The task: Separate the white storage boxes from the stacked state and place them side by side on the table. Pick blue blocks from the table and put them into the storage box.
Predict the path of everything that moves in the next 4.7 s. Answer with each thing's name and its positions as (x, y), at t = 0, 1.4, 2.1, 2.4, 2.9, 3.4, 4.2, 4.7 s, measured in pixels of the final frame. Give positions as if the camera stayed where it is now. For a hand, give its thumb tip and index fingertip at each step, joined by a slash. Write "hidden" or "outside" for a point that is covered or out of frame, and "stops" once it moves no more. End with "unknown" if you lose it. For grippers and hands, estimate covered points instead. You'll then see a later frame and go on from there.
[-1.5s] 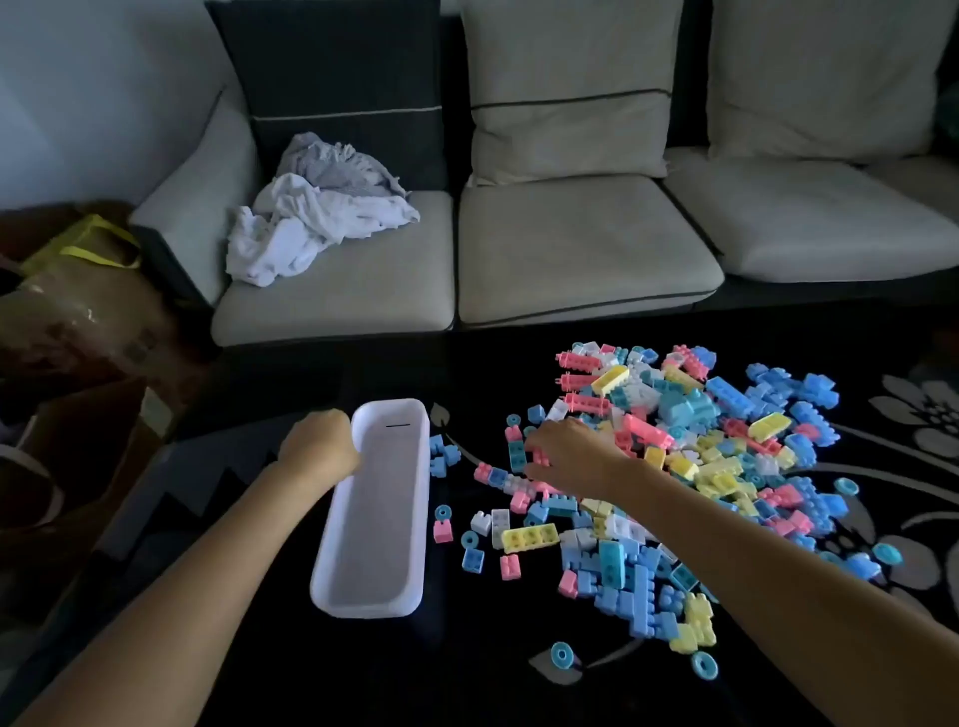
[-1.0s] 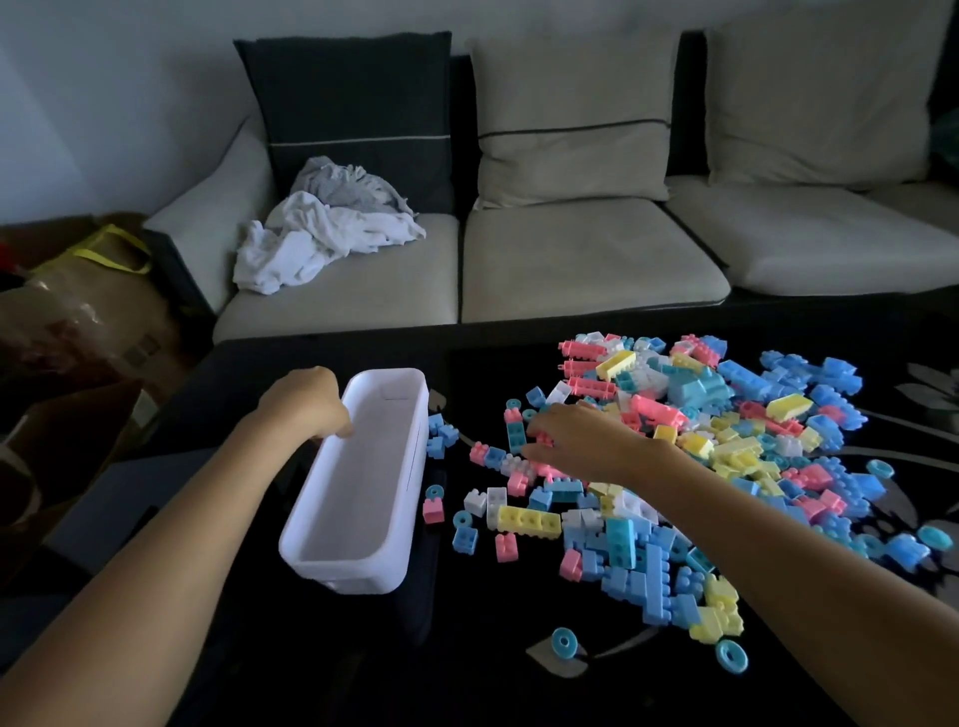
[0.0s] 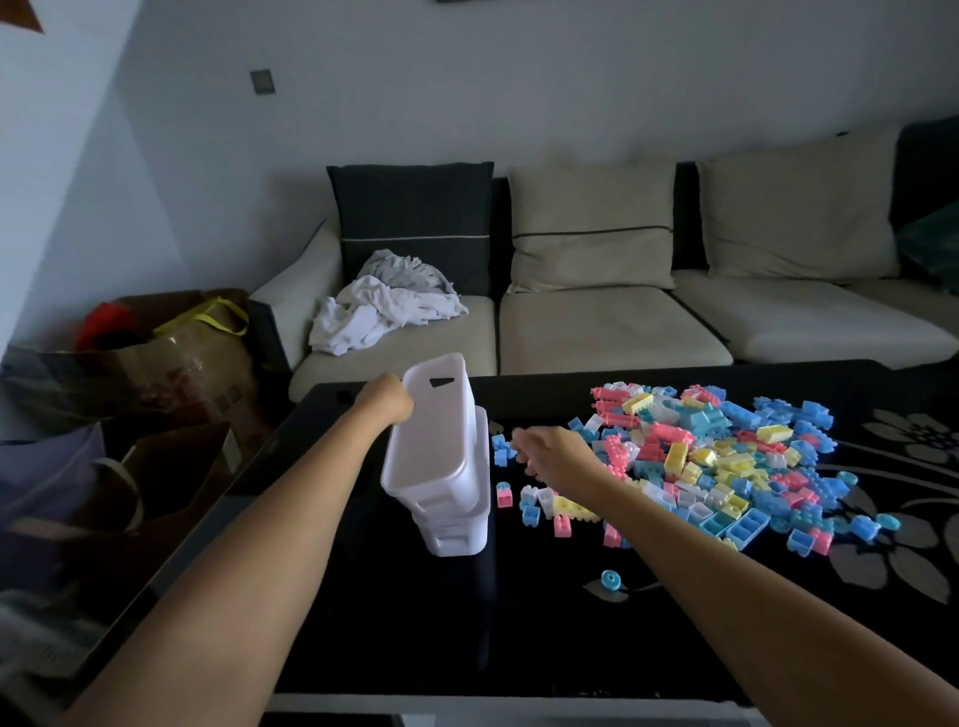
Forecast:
white storage box: (430, 435) (489, 413) (411, 513) stops
stack of white storage boxes: (457, 522) (423, 482) (324, 511) (317, 504) stops
teal toy wheel: (610, 579) (610, 579) (610, 579) (610, 579) (613, 583) (539, 512) hidden hidden
teal toy wheel: (734, 588) (734, 588) (734, 588) (726, 566) (713, 530) (700, 496) hidden hidden
teal rectangular block: (648, 514) (648, 514) (648, 514) (648, 514) (648, 514) (648, 514) (647, 510) (622, 480)
left hand: (401, 405)/(395, 414) (381, 492)/(381, 495) (286, 515)/(284, 517) (493, 486)/(505, 467) (632, 597)/(624, 579) (548, 501)/(559, 493) (538, 498)/(525, 498) (452, 448)/(451, 476)
right hand: (517, 433)/(520, 456) (531, 405)/(531, 421) (441, 523)/(463, 507) (600, 516)/(608, 524) (713, 595)/(734, 584) (698, 486)/(685, 485) (639, 519)/(650, 498) (618, 459)/(609, 470)

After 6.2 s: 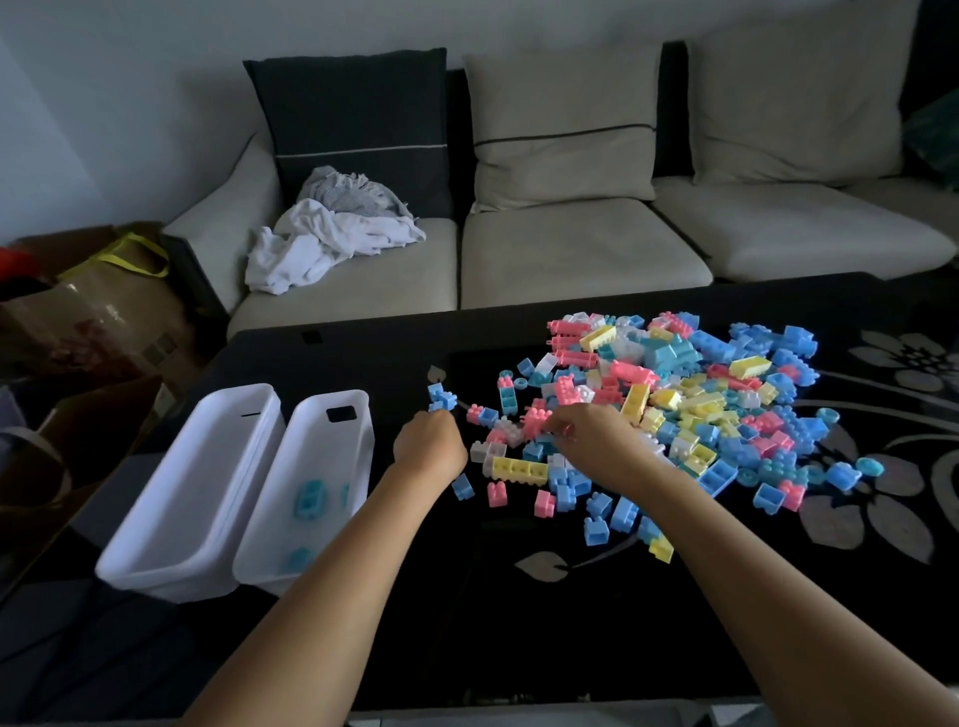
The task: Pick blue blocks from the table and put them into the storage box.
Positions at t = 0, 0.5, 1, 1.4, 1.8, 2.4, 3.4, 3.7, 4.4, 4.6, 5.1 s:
narrow teal block: (508, 399) (508, 399) (508, 399) (508, 399) (504, 382) (497, 354) (313, 492) (295, 495) hidden hidden hidden
left hand: (443, 448)/(442, 441) (449, 451)/(452, 458) (473, 421)/(493, 406) (482, 389)/(496, 386) (521, 395)/(497, 394) (494, 366)/(487, 372) (305, 509)/(328, 478) (282, 480)/(297, 452) (421, 417)/(432, 402) (477, 396)/(490, 377) (523, 379)/(513, 373)
right hand: (567, 429)/(544, 424) (555, 462)/(555, 445) (552, 438)/(536, 443) (531, 478)/(533, 461) (534, 491)/(518, 455) (556, 419)/(557, 422) (475, 423)/(486, 432) (305, 438)/(314, 451) (520, 390)/(504, 390) (555, 403)/(525, 425) (562, 362)/(548, 365)

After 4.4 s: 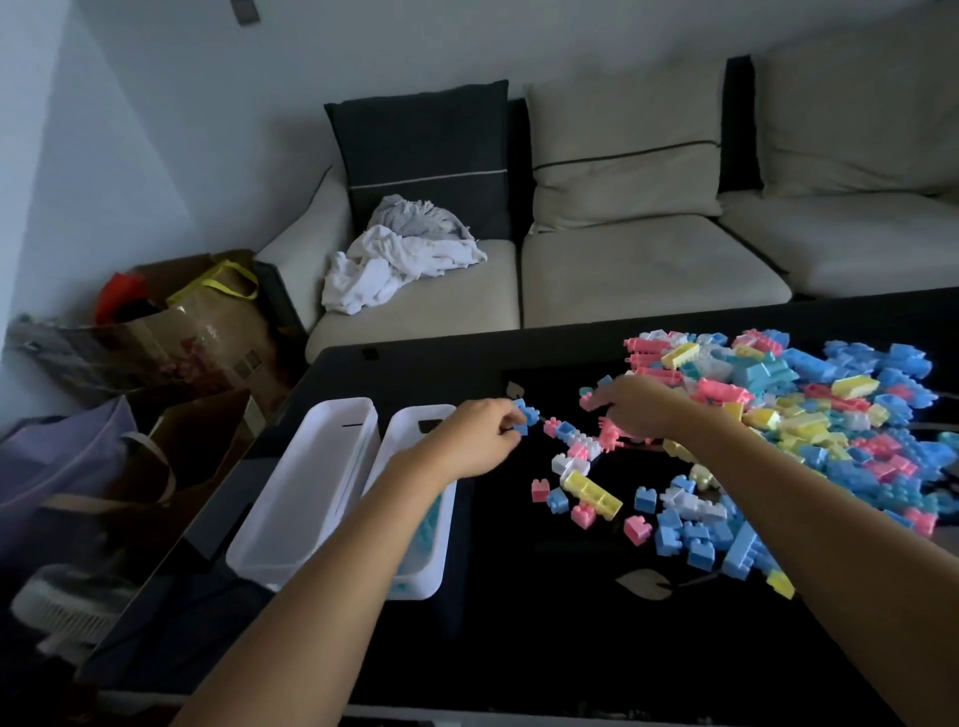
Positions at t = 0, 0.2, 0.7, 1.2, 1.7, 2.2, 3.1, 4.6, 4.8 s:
left hand: (518, 431)/(525, 416) (567, 411)/(577, 393) (606, 396)/(594, 390) (573, 422)/(573, 423) (579, 379)/(597, 388) (606, 400)/(590, 398) (600, 372)/(617, 364) (655, 438)/(659, 430) (655, 443)/(639, 438)
right hand: (611, 407)/(592, 407) (647, 420)/(616, 441) (651, 379)/(635, 382) (634, 399)/(624, 396) (689, 384)/(657, 386) (653, 400)/(616, 393) (670, 366)/(670, 371) (723, 361)/(708, 363) (721, 364)/(709, 366)

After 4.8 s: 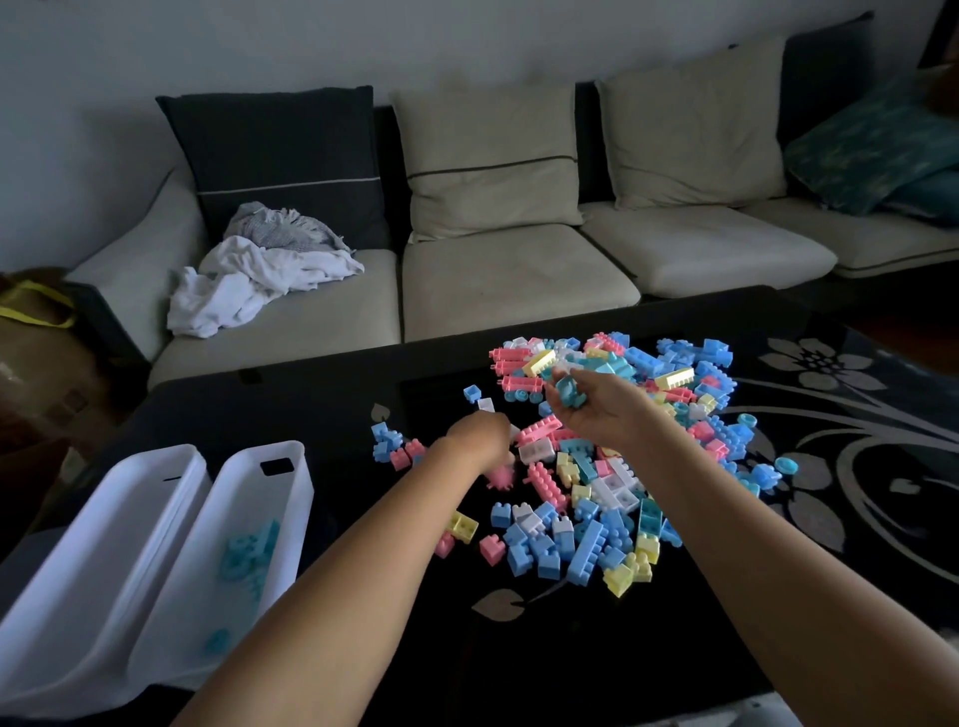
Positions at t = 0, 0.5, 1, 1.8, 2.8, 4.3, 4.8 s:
handful of teal blocks: (569, 391) (598, 416) (589, 432) (251, 588) hidden hidden hidden
small teal blocks: hidden hidden hidden hidden hidden (501, 443) (481, 436)
left hand: (511, 455)/(498, 451) (508, 480)/(504, 470) (496, 439)/(482, 442) (252, 530)/(239, 545) (559, 452)/(559, 434) (510, 446)/(499, 432) (499, 430)/(483, 440)
right hand: (561, 372)/(550, 375) (587, 400)/(573, 394) (568, 411)/(555, 404) (244, 426)/(255, 450) (583, 464)/(569, 422) (562, 399)/(546, 398) (511, 394)/(511, 383)

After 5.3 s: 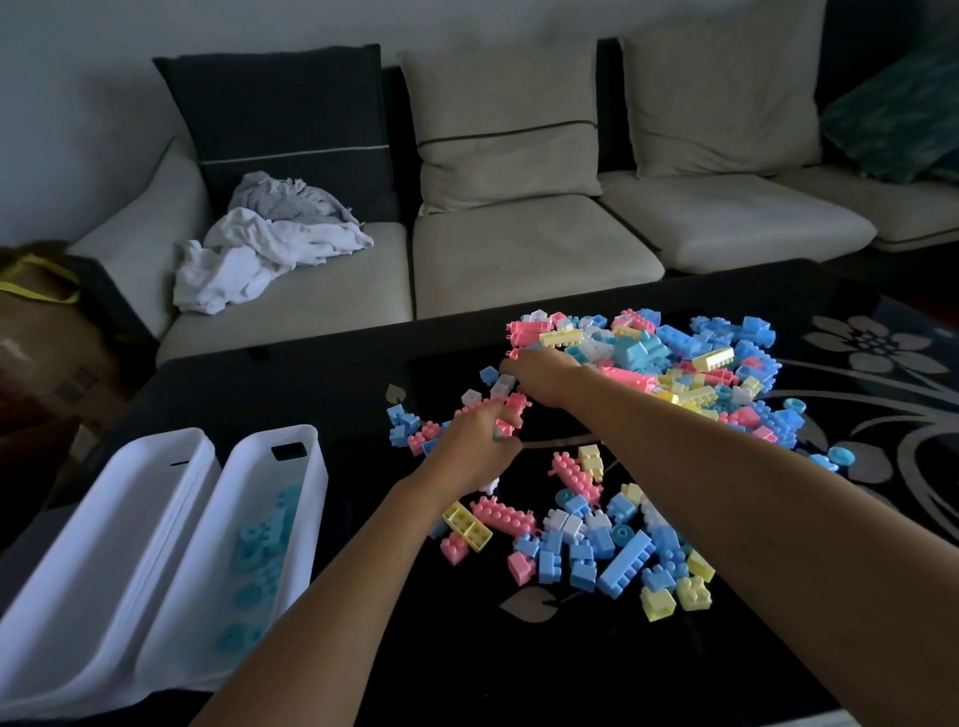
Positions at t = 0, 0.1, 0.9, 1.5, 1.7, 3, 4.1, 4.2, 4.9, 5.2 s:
bunch of teal blocks: hidden hidden (547, 359) (322, 459) (251, 522) (263, 546) hidden hidden hidden hidden
long teal block: hidden hidden hidden hidden hidden hidden hidden hidden (789, 464) (705, 457)
left hand: (516, 431)/(523, 414) (521, 447)/(541, 443) (520, 449)/(512, 441) (238, 522)/(230, 556) (238, 535)/(227, 554) (623, 537)/(645, 516) (600, 492)/(633, 506) (616, 497)/(641, 504) (695, 496)/(688, 469) (569, 423)/(607, 433)
right hand: (523, 387)/(503, 368) (525, 390)/(508, 373) (541, 355)/(535, 350) (298, 426)/(285, 442) (246, 444)/(251, 461) (708, 538)/(685, 530) (654, 515)/(659, 508) (699, 471)/(697, 472) (800, 426)/(790, 437) (719, 430)/(717, 434)

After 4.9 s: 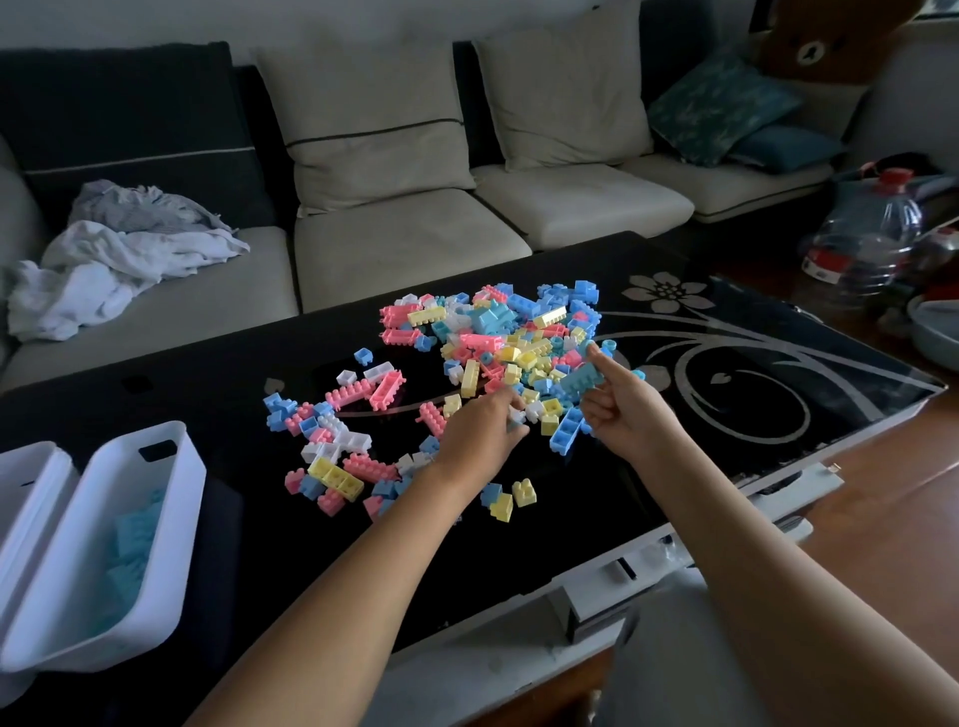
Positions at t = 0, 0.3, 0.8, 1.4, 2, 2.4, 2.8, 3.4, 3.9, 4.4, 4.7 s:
white storage box: (111, 547) (111, 547) (111, 547) (111, 547) (91, 550) (198, 495) (202, 492) (96, 547) (81, 556) stops
long teal block: (580, 381) (510, 381) (146, 466) hidden hidden hidden hidden hidden hidden hidden hidden
small round teal piece: hidden hidden hidden hidden hidden (61, 560) (57, 542) (50, 513) hidden hidden hidden
left hand: (523, 420)/(519, 401) (400, 370)/(431, 373) (76, 509)/(113, 501) (62, 498)/(83, 488) (27, 558)/(37, 528) (21, 522)/(54, 494) (85, 540)/(93, 529) (72, 505)/(74, 495) (49, 509)/(61, 491) (471, 423)/(459, 424) (550, 410)/(550, 406)
right hand: (584, 350)/(579, 360) (517, 359)/(517, 362) (141, 454)/(140, 452) (144, 433)/(137, 433) (92, 644)/(96, 592) (228, 567)/(238, 545) (227, 562)/(235, 540) (115, 621)/(105, 611) (183, 556)/(163, 541) (501, 355)/(514, 364) (640, 381)/(626, 352)

